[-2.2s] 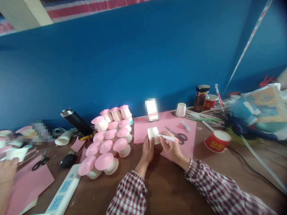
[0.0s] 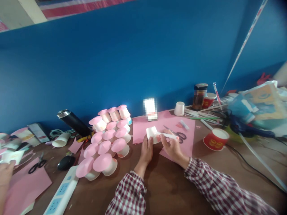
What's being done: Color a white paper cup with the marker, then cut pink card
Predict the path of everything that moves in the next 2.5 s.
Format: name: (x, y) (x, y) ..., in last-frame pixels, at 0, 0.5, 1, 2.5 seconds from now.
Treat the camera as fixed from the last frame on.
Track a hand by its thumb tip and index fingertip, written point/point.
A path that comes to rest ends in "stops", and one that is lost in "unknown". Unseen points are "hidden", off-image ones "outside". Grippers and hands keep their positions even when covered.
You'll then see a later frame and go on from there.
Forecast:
white paper cup: (152, 134) (152, 134) (152, 134) (145, 133)
white marker with red end: (168, 136) (167, 137) (168, 135) (161, 143)
left hand: (151, 136)/(154, 133) (151, 136)/(154, 134) (151, 136)/(154, 133) (141, 135)/(147, 133)
right hand: (161, 134)/(159, 135) (160, 136)/(158, 135) (161, 134)/(159, 135) (156, 142)/(153, 137)

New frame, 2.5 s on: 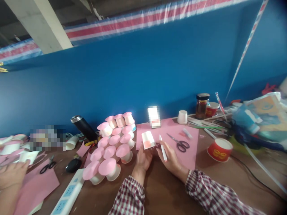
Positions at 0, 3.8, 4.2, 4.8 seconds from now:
white paper cup: (148, 140) (152, 148) (155, 145) (161, 139)
left hand: (145, 141)/(150, 139) (150, 142)/(152, 145) unknown
right hand: (159, 149)/(156, 144) (161, 154)/(154, 148) (160, 151)/(156, 149) (162, 146)/(162, 148)

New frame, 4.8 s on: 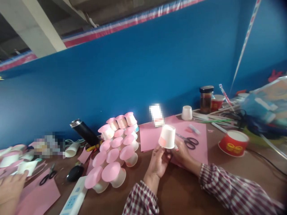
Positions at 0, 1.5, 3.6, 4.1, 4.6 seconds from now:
white paper cup: (167, 137) (157, 134) (157, 140) stops
white marker with red end: (176, 148) (175, 142) (170, 153) stops
left hand: (165, 146)/(166, 147) (153, 141)/(154, 140) (149, 140)/(155, 139) (148, 140)/(157, 142) (148, 140)/(157, 142)
right hand: (169, 144)/(169, 147) (168, 143)/(168, 135) (166, 154)/(161, 150) stops

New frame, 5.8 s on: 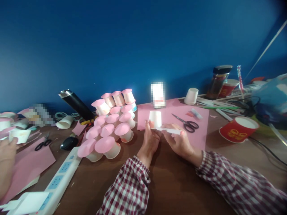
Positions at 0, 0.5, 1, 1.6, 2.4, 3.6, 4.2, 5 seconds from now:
white marker with red end: (171, 131) (173, 129) (172, 129) (173, 128) (174, 127) (173, 128) (176, 126) (175, 126)
left hand: (146, 119)/(155, 119) (149, 119)/(158, 120) (148, 119)/(157, 121) (149, 119)/(159, 120) stops
right hand: (164, 131)/(161, 128) (165, 129)/(163, 129) (164, 130)/(162, 130) (166, 128)/(164, 129) (167, 127)/(164, 128) (167, 128)/(164, 131) (168, 126)/(166, 127) (168, 126)/(166, 128)

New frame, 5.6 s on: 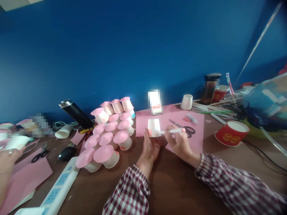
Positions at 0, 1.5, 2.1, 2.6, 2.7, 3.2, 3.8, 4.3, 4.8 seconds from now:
white paper cup: (154, 127) (154, 128) (153, 127) (155, 128) (156, 128) (157, 130) (163, 123) stops
white marker with red end: (173, 131) (174, 130) (173, 129) (171, 128) (169, 128) (168, 129) (173, 125) stops
left hand: (148, 127)/(159, 126) (148, 128)/(160, 127) (147, 128)/(159, 127) (145, 127)/(160, 125) (146, 127)/(160, 124) (146, 128)/(162, 125) (159, 132)/(160, 131) stops
right hand: (166, 131)/(164, 133) (167, 130)/(166, 132) (168, 129)/(166, 132) (167, 128)/(166, 121) (165, 128)/(164, 122) (163, 130)/(163, 123) (168, 124)/(170, 119) (168, 125)/(168, 121) (167, 125)/(167, 121)

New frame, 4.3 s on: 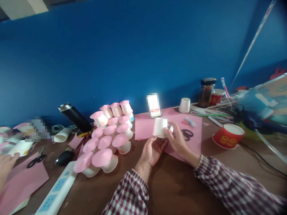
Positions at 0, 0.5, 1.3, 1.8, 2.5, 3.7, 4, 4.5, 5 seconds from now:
white paper cup: (161, 127) (160, 128) (153, 126) (154, 126) stops
white marker with red end: (170, 128) (170, 128) (175, 129) (173, 134) stops
left hand: (157, 136)/(160, 132) (156, 135)/(159, 131) (150, 133)/(151, 132) (152, 132)/(152, 133) (153, 133)/(154, 133) stops
right hand: (166, 128)/(166, 124) (166, 129)/(165, 124) (170, 128)/(168, 122) (166, 133)/(163, 133) (165, 133)/(164, 136) (166, 132)/(165, 135) stops

